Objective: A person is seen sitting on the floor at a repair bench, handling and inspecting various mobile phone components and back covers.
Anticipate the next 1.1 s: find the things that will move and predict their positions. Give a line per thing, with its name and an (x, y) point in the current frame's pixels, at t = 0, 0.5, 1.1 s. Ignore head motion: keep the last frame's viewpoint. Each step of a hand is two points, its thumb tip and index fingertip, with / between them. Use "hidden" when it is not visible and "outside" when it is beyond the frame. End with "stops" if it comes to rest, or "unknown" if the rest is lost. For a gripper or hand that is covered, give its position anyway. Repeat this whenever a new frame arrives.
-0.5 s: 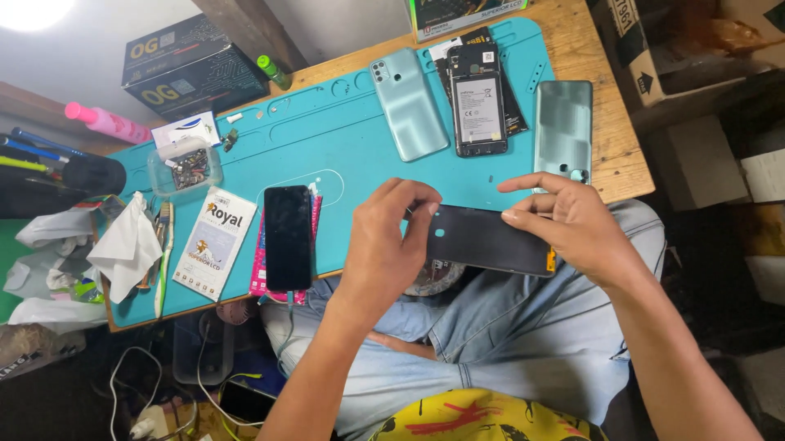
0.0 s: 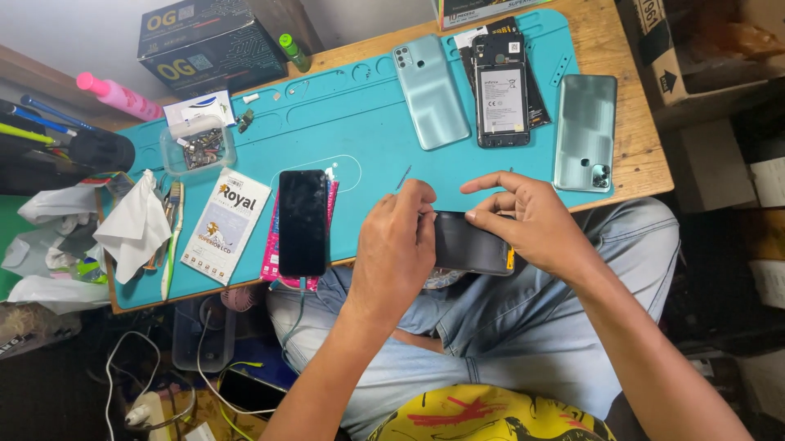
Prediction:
left hand: (427, 214)/(431, 201) (426, 215)/(427, 203) (444, 223)/(448, 218)

